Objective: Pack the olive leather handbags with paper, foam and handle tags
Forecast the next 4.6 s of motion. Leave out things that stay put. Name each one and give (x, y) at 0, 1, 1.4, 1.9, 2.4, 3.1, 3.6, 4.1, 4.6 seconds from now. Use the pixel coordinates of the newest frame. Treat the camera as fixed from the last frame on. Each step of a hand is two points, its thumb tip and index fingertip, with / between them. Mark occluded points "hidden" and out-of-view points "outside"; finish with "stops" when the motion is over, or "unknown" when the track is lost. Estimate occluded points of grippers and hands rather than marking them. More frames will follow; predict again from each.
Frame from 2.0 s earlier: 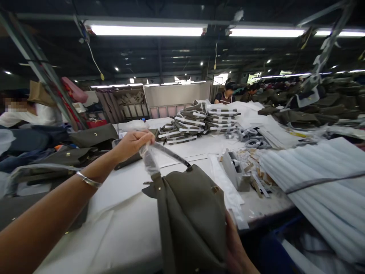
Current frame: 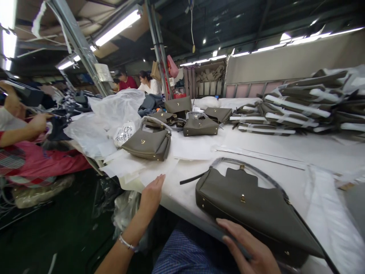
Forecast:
white tissue paper sheet: hidden (243, 194) (271, 167) (239, 190) (247, 178) (240, 197) stops
left hand: (158, 186)/(165, 176) (210, 175)/(215, 165) (237, 178)/(254, 173) (234, 212)/(246, 199) (234, 219)/(249, 209) (215, 212)/(228, 211) (218, 220)/(225, 212) (219, 216)/(224, 211) (231, 199)/(237, 189)
right hand: (226, 240)/(217, 222) (266, 184)/(251, 177) (309, 203)/(280, 177) (271, 223)/(251, 199) (296, 207)/(278, 183) (272, 242)/(253, 215) (242, 209)/(243, 204) (238, 211)/(230, 193) (243, 209)/(238, 192)

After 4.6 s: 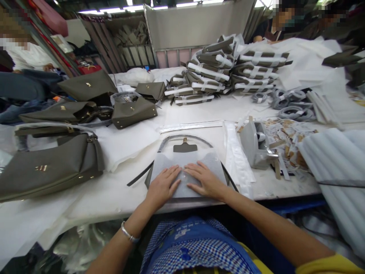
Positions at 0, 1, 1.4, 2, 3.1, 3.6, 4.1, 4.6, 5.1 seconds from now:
white tissue paper sheet: (185, 175) (185, 174) (186, 176) (185, 176) (184, 175) (184, 172) (185, 179) (187, 178) (193, 182)
left hand: (179, 180)/(182, 168) (180, 186)/(183, 174) (177, 190)/(181, 173) (170, 181)/(172, 167) (176, 160)/(174, 159) (175, 159)/(174, 158) (178, 160)/(173, 161) (181, 168)/(185, 162) (183, 185)/(188, 168)
right hand: (188, 185)/(183, 171) (190, 183)/(183, 175) (189, 190)/(181, 172) (194, 173)/(188, 161) (189, 161)/(195, 162) (191, 158)/(191, 159) (191, 162)/(195, 162) (191, 162)/(194, 159) (186, 145)/(189, 145)

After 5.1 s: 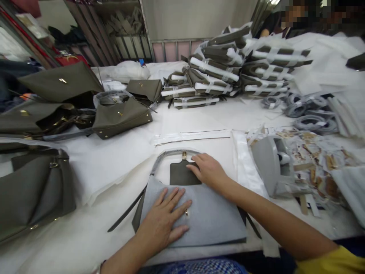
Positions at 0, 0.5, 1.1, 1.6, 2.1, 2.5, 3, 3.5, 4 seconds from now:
white tissue paper sheet: (197, 215) (195, 205) (189, 210) stops
left hand: (184, 227)/(191, 203) (186, 229)/(191, 204) (185, 233)/(186, 212) (179, 245)/(192, 240) (183, 259)/(193, 240) (182, 259)/(192, 241) (180, 258)/(191, 240) (177, 254)/(191, 237) (179, 254)/(191, 236)
right hand: (188, 167)/(191, 166) (183, 175)/(180, 170) (195, 213)/(184, 217) (193, 215)/(182, 217) (187, 215)/(183, 216) (185, 215)/(184, 216) (185, 217)/(187, 218) (184, 220)/(185, 219) (196, 240)/(186, 216)

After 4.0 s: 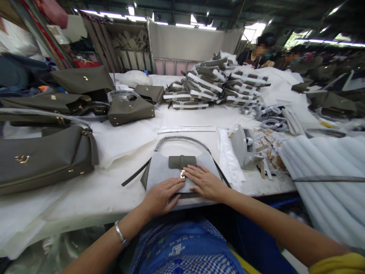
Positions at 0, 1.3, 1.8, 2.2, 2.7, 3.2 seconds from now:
flat white foam pad: hidden hidden hidden outside (178, 168) (178, 175)
right hand: (190, 186)/(183, 172) (234, 170)/(242, 161) outside outside (186, 166)/(178, 156) (188, 184)/(180, 173)

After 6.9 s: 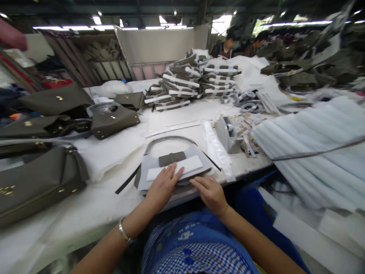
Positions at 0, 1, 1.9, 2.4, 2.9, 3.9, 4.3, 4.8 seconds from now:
flat white foam pad: (175, 168) (174, 170) (164, 164) (164, 163) (162, 162) (164, 163) (169, 167) (170, 168)
white foam tube: hidden (184, 184) (186, 170) stops
clear plastic strip: hidden hidden hidden (222, 155) (209, 159) (195, 186) stops
left hand: (172, 182)/(183, 169) (176, 182)/(186, 170) (172, 176)/(175, 163) (171, 176)/(175, 163) (170, 175)/(172, 161) (170, 176)/(176, 163) (172, 179)/(182, 168) (173, 179)/(183, 170)
right hand: (198, 186)/(188, 181) (206, 184)/(204, 184) (205, 174)/(201, 171) (221, 156)/(218, 156) (210, 167)/(208, 167) (197, 171)/(193, 170) (217, 157)/(212, 153) (192, 177)/(186, 166)

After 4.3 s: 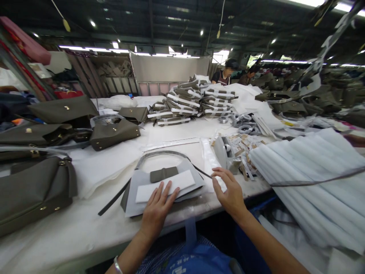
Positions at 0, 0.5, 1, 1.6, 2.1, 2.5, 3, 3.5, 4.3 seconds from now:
clear plastic strip: (190, 213) (190, 213) (190, 213) (190, 205) (189, 203) (190, 200) (184, 177) (181, 168) (187, 185)
left hand: (167, 201)/(178, 189) (168, 201)/(179, 191) (177, 202)/(184, 190) (177, 201)/(183, 190) (176, 200)/(184, 190) (176, 199)/(183, 190) (175, 200)/(183, 189) (176, 200)/(183, 189) (177, 200)/(186, 187)
right hand: (214, 180)/(210, 175) (188, 200)/(183, 186) (188, 199)/(182, 187) (177, 165)/(181, 161) (178, 155)/(179, 156) (182, 160)/(179, 160) (174, 145)/(174, 149) (175, 141)/(174, 145) (197, 208)/(191, 203)

